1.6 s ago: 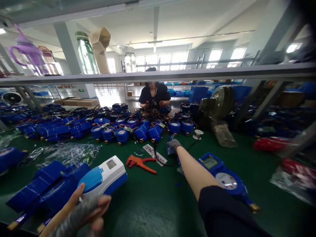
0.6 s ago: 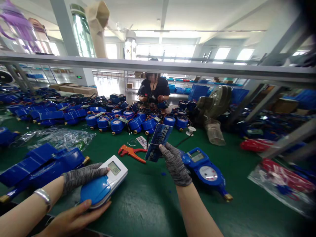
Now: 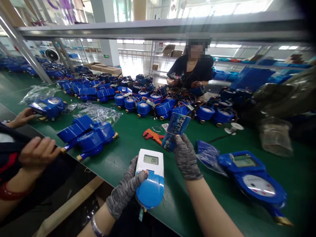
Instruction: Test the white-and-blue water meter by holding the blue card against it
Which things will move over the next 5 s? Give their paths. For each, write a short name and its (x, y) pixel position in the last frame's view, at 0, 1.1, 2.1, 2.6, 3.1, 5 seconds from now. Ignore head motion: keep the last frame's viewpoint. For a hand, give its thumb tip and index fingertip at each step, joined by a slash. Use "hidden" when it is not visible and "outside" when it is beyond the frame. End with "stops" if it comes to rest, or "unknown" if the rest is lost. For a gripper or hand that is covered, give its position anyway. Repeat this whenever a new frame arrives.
white-and-blue water meter: (150, 178) hidden hidden (166, 199) (157, 188) hidden
blue card with white back and handwriting: (175, 132) (181, 147) (190, 168) (188, 163) (190, 163) (193, 165)
right hand: (177, 137)/(173, 133) (187, 141)/(179, 139) (202, 158)/(184, 153) (195, 159)/(182, 158) (197, 159)/(185, 153) (199, 157)/(185, 155)

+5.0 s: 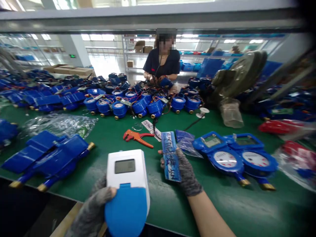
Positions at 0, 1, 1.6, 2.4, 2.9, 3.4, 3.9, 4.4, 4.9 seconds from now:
blue card with white back and handwriting: (171, 156) (167, 157) (169, 156) (170, 159) (173, 146) stops
right hand: (175, 147)/(163, 148) (170, 148)/(163, 147) (175, 150)/(170, 144) (175, 153)/(176, 149) (175, 149)/(173, 143) stops

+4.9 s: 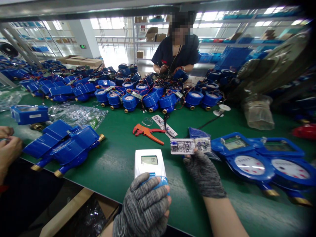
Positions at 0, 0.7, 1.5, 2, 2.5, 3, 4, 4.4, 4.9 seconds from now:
blue card with white back and handwriting: (191, 146) (191, 146) (190, 146) (195, 141) (167, 130) (163, 132) (162, 133) (162, 134) (155, 136)
left hand: (162, 207)/(171, 201) (163, 206)/(172, 200) (164, 209)/(171, 201) (143, 179)/(135, 160) (144, 178)/(137, 160) (143, 180)/(137, 162) (145, 179)/(135, 161) stops
right hand: (194, 149)/(192, 144) (195, 150)/(194, 146) (195, 149)/(192, 145) (189, 143)/(189, 141) (163, 135)/(160, 129) (160, 137)/(157, 132) (158, 139)/(155, 135) (157, 140)/(154, 136) (155, 148)/(147, 137)

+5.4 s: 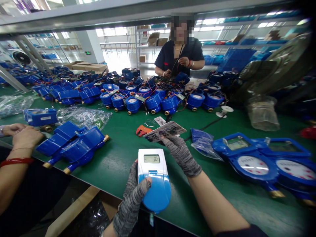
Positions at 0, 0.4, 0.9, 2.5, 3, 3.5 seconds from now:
white-and-blue water meter: (154, 178) (155, 179) (152, 178) hidden hidden (159, 193)
blue card with white back and handwriting: (164, 132) (158, 135) (155, 134) hidden hidden (177, 145)
right hand: (158, 136)/(156, 134) (157, 146)/(150, 142) (158, 146)/(149, 140) unknown

